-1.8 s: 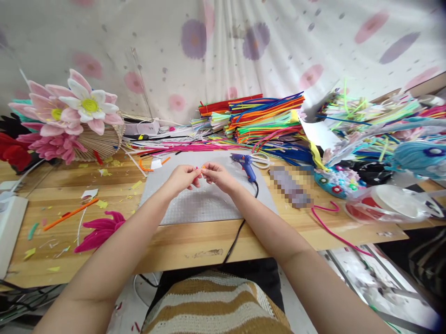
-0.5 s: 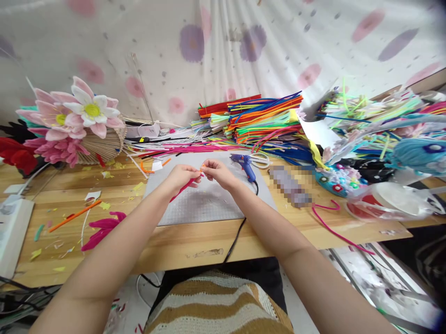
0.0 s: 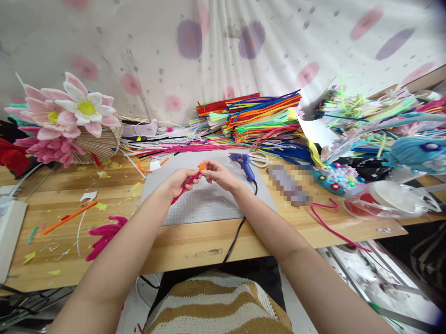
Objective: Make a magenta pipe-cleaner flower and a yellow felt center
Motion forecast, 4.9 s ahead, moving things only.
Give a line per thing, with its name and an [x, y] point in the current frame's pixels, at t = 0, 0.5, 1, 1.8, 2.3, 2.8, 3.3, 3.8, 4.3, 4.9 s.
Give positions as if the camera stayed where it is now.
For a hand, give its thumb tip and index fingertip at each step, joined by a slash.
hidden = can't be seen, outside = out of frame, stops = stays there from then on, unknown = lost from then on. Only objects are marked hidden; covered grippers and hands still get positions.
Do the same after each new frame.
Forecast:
magenta pipe-cleaner flower with stem: [111, 233] [125, 232] [127, 229] [115, 193] [124, 217] [127, 217] [128, 218] [123, 220] [119, 221] [119, 219]
blue hot glue gun: [244, 162] [244, 162] [244, 162] [244, 162] [244, 162] [244, 162] [244, 162] [244, 162] [243, 161] [221, 175]
left hand: [200, 173]/[202, 174] [206, 172]/[204, 175] [202, 172]/[202, 175] [195, 174]/[197, 173] [195, 179]/[198, 178] [197, 179]/[200, 177] [196, 178]/[200, 176] [193, 179]/[197, 175] [191, 178]/[194, 177] [191, 178]/[194, 178]
right hand: [202, 173]/[201, 168] [201, 163]/[205, 169] [203, 169]/[207, 171] [209, 169]/[209, 169] [208, 180]/[203, 176] [205, 178]/[204, 177] [202, 177]/[201, 179] [208, 181]/[208, 179] [239, 171]/[245, 167] [216, 182]/[215, 177]

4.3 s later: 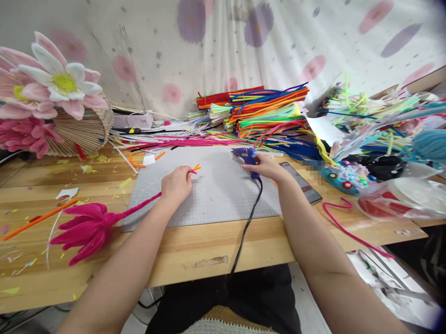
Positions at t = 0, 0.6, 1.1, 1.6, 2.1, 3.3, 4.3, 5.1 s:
magenta pipe-cleaner flower with stem: [100, 223] [102, 221] [103, 220] [103, 219] [103, 219] [103, 218] [109, 210] [109, 208]
blue hot glue gun: [248, 156] [224, 170] [221, 171] [221, 171] [221, 171] [239, 156] stops
left hand: [190, 173]/[193, 173] [190, 174]/[193, 174] [191, 174]/[193, 173] [191, 174]/[193, 173] [190, 174]/[193, 173] [191, 176]/[196, 174] [197, 178]/[201, 177] [202, 181]/[201, 180]
right hand: [243, 167]/[249, 163] [219, 178]/[217, 173] [217, 180]/[216, 175] [217, 179]/[216, 176] [217, 179]/[216, 175] [236, 163]/[250, 157] [205, 175]/[205, 172] [206, 175]/[208, 176]

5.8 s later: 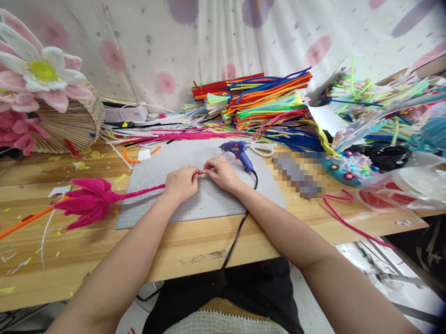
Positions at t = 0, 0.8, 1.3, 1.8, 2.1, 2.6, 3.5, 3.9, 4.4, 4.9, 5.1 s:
magenta pipe-cleaner flower with stem: [103, 199] [105, 192] [107, 184] [107, 183] [107, 184] [107, 184] [111, 172] [119, 171] [133, 179] stops
left hand: [196, 175]/[200, 174] [197, 177]/[198, 173] [198, 177]/[199, 175] [199, 175]/[198, 174] [199, 175]/[198, 175] [201, 175]/[200, 174] [163, 167]/[161, 164] [122, 179]/[116, 187] [134, 153]/[135, 157] [135, 171]/[136, 175] [132, 161]/[132, 160]

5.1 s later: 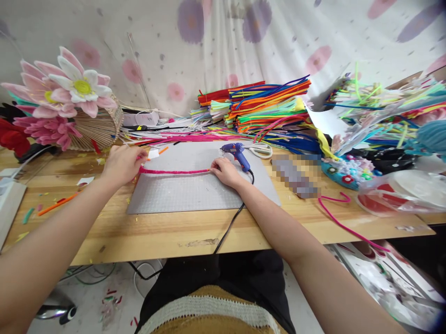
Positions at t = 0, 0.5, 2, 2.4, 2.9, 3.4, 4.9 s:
magenta pipe-cleaner flower with stem: [144, 171] [133, 168] [121, 174] [110, 179] [106, 182] stops
straight magenta pipe cleaner: hidden hidden hidden hidden hidden [184, 138] [190, 157]
left hand: [143, 157]/[144, 157] [189, 166]/[186, 168] [201, 173]/[201, 173] [193, 168]/[192, 169] [187, 167]/[186, 169] [187, 166]/[187, 162] unknown
right hand: [209, 169]/[212, 170] [210, 169]/[212, 170] [204, 170]/[205, 171] [196, 166]/[196, 164] [199, 152]/[198, 155] [195, 146]/[194, 145] [212, 168]/[209, 169]

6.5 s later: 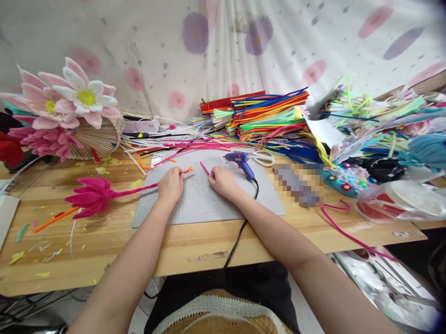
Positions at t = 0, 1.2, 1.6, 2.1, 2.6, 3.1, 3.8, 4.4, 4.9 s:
magenta pipe-cleaner flower with stem: [102, 195] [99, 223] [91, 216] [111, 224] [110, 224] [115, 230] [94, 218] [127, 256] [127, 257]
blue hot glue gun: [240, 161] [240, 161] [240, 161] [240, 161] [238, 158] [236, 155] [223, 164] [217, 168] [216, 169]
straight magenta pipe cleaner: [206, 171] [213, 168] [216, 167] [220, 204] [171, 225] stops
left hand: [182, 174]/[183, 174] [184, 175]/[187, 181] [187, 170]/[188, 174] [197, 170]/[200, 172] [185, 174]/[183, 174] [192, 175]/[192, 181] [186, 175]/[188, 181] [190, 180]/[194, 179] [191, 181]/[194, 180]
right hand: [211, 176]/[211, 177] [214, 170]/[215, 172] [214, 169]/[214, 171] [207, 179]/[211, 185] [232, 165]/[237, 162] [230, 160]/[228, 166] [218, 170]/[222, 176] [212, 175]/[214, 176] [210, 176]/[212, 176]

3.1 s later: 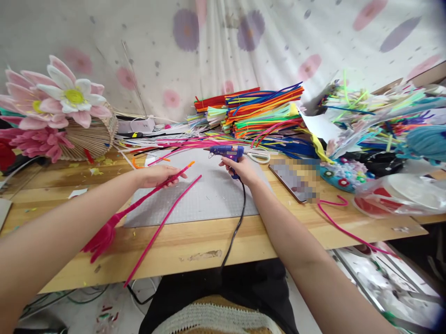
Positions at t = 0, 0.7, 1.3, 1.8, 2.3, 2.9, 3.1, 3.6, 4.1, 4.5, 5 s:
magenta pipe-cleaner flower with stem: [108, 231] [88, 218] [121, 256] [122, 257] [121, 257] [118, 257] [117, 258] [115, 259] [114, 260] [115, 259] [103, 259]
blue hot glue gun: [229, 152] [216, 162] [211, 166] [209, 167] [209, 168] [210, 167] [209, 168] [208, 168] [211, 167] [212, 165] [230, 154]
left hand: [184, 173]/[185, 180] [180, 174]/[182, 180] [183, 179]/[187, 178] [184, 179]/[188, 178] [180, 178]/[184, 176] [180, 178]/[183, 176] [180, 179]/[183, 177] [180, 179]/[183, 178] [179, 180]/[182, 177] [179, 180]/[183, 178] [171, 180]/[175, 176]
right hand: [222, 158]/[221, 164] [210, 168]/[215, 175] [205, 173]/[208, 174] [204, 174]/[206, 174] [204, 175]/[206, 173] [204, 174]/[206, 170] [203, 175]/[206, 171] [204, 175]/[205, 171] [204, 174]/[206, 170] [207, 172]/[208, 168] [223, 157]/[224, 164]

